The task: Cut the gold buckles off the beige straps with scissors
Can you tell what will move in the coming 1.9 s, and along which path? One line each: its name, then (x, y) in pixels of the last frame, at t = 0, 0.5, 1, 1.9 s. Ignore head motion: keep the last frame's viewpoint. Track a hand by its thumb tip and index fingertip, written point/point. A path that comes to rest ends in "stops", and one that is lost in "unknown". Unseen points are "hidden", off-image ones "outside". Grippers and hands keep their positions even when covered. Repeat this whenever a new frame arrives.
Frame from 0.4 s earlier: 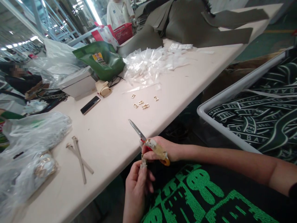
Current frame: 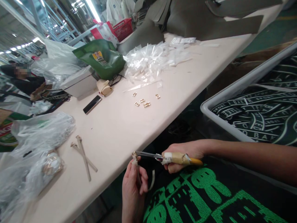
scissors with taped yellow handles: (171, 159) (172, 160) (175, 158) (174, 168)
beige strap with gold buckle: (137, 168) (138, 168) (143, 168) (144, 169)
left hand: (134, 161)/(139, 159) (137, 161)/(139, 157) (145, 166)/(150, 176) (147, 167)/(152, 172)
right hand: (169, 176)/(170, 172) (171, 177)/(174, 173) (176, 175)/(180, 170) (171, 181)/(176, 172)

